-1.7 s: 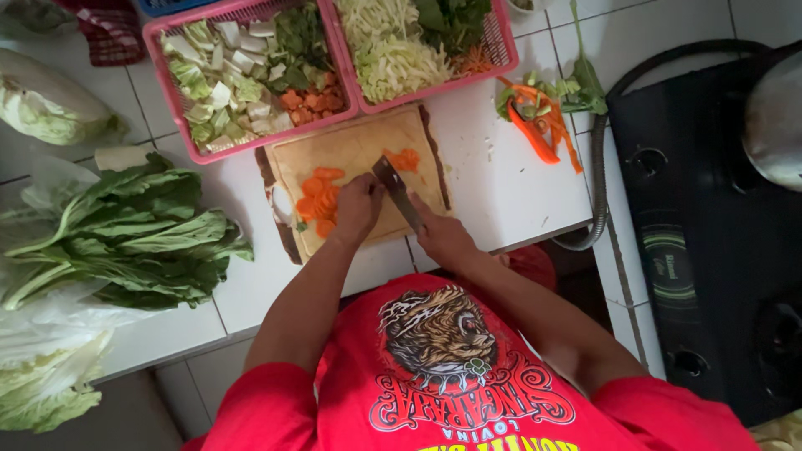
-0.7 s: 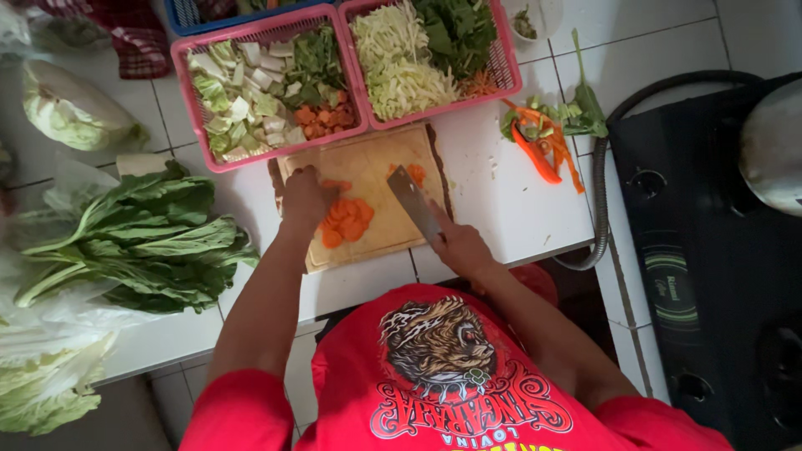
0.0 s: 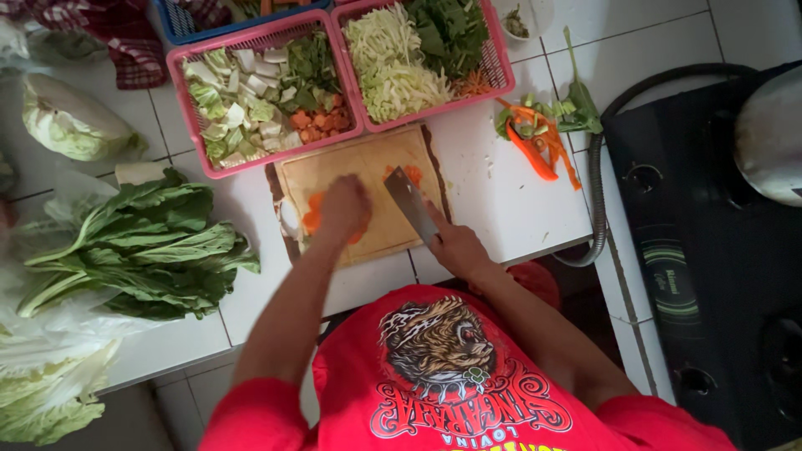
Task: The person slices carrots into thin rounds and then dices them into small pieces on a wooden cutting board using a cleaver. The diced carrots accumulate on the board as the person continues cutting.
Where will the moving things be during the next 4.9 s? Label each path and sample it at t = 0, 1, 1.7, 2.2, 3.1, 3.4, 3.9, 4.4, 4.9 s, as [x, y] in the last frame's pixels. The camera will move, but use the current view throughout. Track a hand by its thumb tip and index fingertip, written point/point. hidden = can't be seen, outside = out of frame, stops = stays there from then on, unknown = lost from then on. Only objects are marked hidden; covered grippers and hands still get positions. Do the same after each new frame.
steel cleaver: [415, 209] [408, 210] [408, 215] [405, 212] [406, 228] [414, 215] [414, 215] [416, 208] [409, 214]
pile of round carrot slices: [321, 214] [325, 217] [325, 217] [325, 217] [353, 222] [316, 217] stops
left hand: [362, 193]/[357, 191] [388, 204]/[389, 206] [390, 202]/[389, 203] [388, 206]/[385, 207] [344, 205]/[345, 203] [364, 213]/[353, 203] [373, 206]/[371, 206] [380, 208]/[384, 190] [390, 216]/[386, 189]
right hand: [434, 239]/[429, 196] [438, 248]/[420, 211] [436, 252]/[419, 212] [437, 253]/[420, 213] [434, 257]/[420, 220] [440, 246]/[431, 208] [437, 247]/[429, 209] [440, 239]/[432, 201] [433, 244]/[424, 207]

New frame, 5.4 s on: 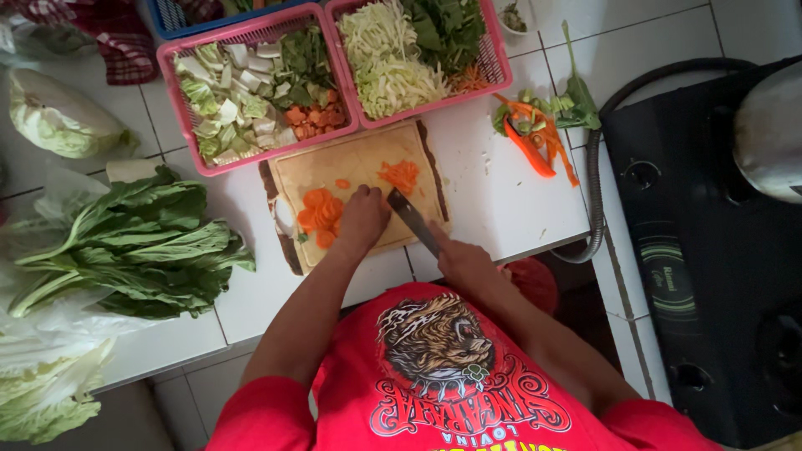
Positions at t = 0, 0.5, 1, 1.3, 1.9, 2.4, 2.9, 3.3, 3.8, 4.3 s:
steel cleaver: [416, 223] [419, 228] [417, 219] [416, 218] [403, 204] stops
left hand: [383, 208]/[376, 201] [385, 206]/[382, 195] [381, 214]/[376, 212] [382, 201]/[384, 189] [379, 194]/[379, 192] [379, 190]/[380, 192] [376, 191]/[374, 195] [375, 195]/[375, 197] [384, 214]/[380, 212] [374, 197]/[377, 196]
right hand: [442, 256]/[431, 219] [449, 262]/[434, 225] [444, 252]/[433, 215] [443, 251]/[431, 215] [438, 242]/[418, 207] [437, 240]/[416, 205] [437, 236]/[415, 202] [438, 239]/[415, 205] [435, 239]/[419, 205] [439, 243]/[421, 208]

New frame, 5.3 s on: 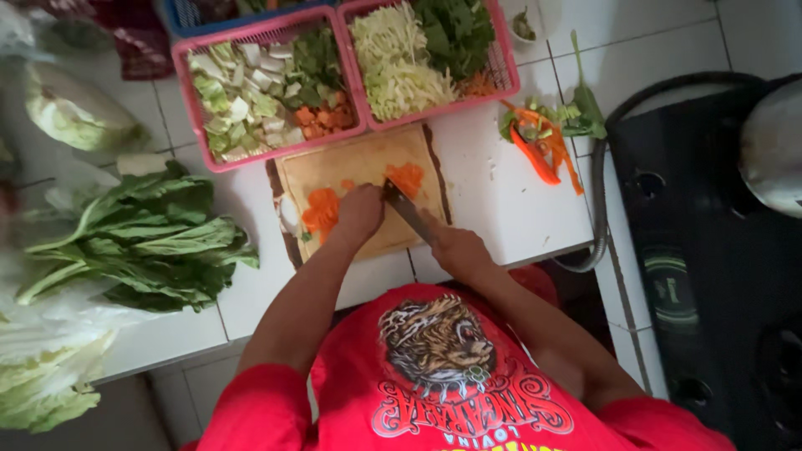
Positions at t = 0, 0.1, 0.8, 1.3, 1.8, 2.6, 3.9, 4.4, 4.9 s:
pile of round carrot slices: [320, 212] [320, 212] [320, 212] [320, 212] [320, 212] [342, 224] [319, 210] stops
left hand: [382, 197]/[380, 196] [385, 191]/[381, 191] outside [388, 215]/[387, 212] [386, 205]/[383, 205] [340, 184]/[342, 177] [377, 196]/[377, 198] stops

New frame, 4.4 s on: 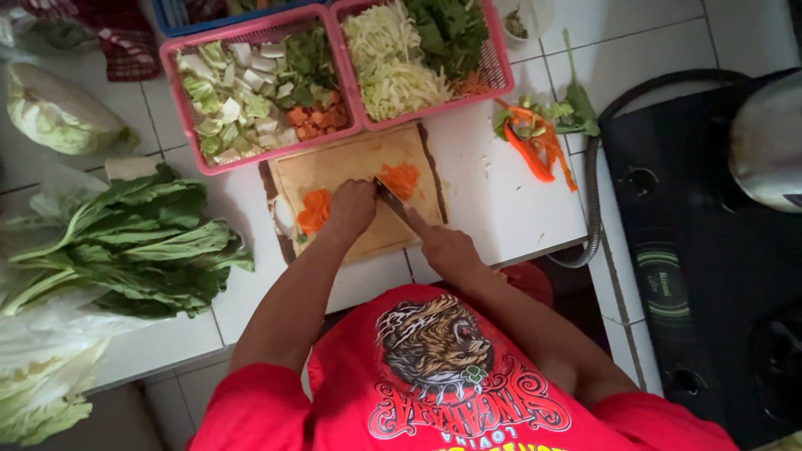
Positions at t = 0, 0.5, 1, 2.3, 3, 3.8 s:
pile of round carrot slices: [313, 210] [313, 210] [313, 210] [313, 210] [333, 218] [312, 209]
left hand: [371, 195]/[371, 196] [368, 194]/[369, 196] [354, 209]/[355, 202] [367, 199]/[366, 202] [313, 207]/[312, 201] [355, 208]/[357, 206]

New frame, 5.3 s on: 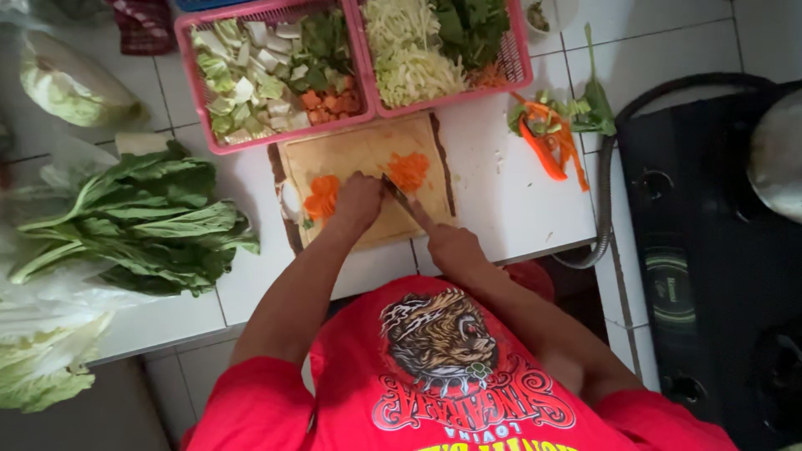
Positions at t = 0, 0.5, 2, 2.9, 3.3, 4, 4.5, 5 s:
pile of round carrot slices: [321, 197] [321, 197] [321, 197] [321, 197] [321, 197] [343, 203] [323, 200] [323, 200]
left hand: [377, 191]/[376, 193] [377, 194]/[377, 195] [381, 197]/[380, 192] [378, 195]/[377, 195] [373, 195]/[372, 198] [346, 210]/[345, 208] [376, 197]/[377, 197] [382, 197]/[382, 195]
right hand: [438, 243]/[416, 202] [435, 239]/[415, 195] [439, 243]/[420, 198] [434, 244]/[414, 199] [435, 246]/[416, 201] [432, 241]/[422, 198] [438, 235]/[432, 192] [443, 245]/[424, 201]

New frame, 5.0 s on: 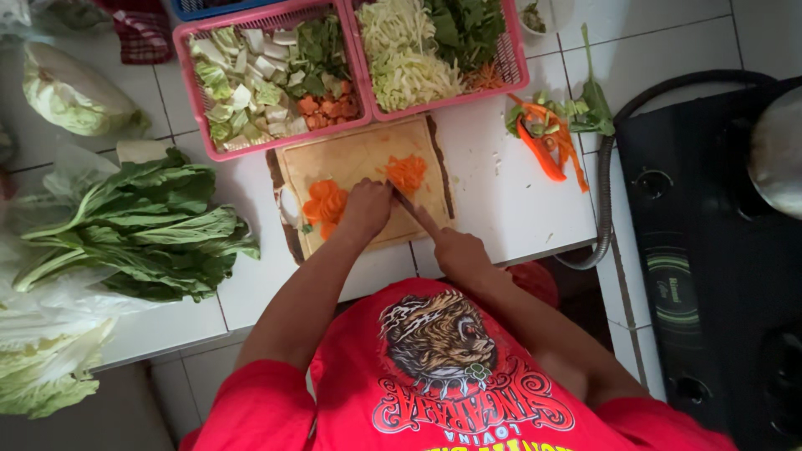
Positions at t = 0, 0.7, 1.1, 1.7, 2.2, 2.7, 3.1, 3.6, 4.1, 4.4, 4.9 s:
left hand: [382, 200]/[383, 199] [383, 202]/[383, 203] [377, 201]/[378, 200] [354, 233]/[345, 229] [389, 224]/[384, 213] [371, 231]/[367, 222] [368, 231]/[364, 223] [376, 209]/[371, 201] [381, 200]/[384, 192] [382, 201]/[384, 197] [380, 201]/[380, 199]
right hand: [444, 247]/[424, 204] [442, 248]/[421, 202] [442, 246]/[423, 201] [439, 244]/[429, 200] [437, 250]/[427, 207] [435, 255]/[424, 212] [430, 235]/[422, 189] [437, 239]/[428, 196] [442, 245]/[425, 202] stops

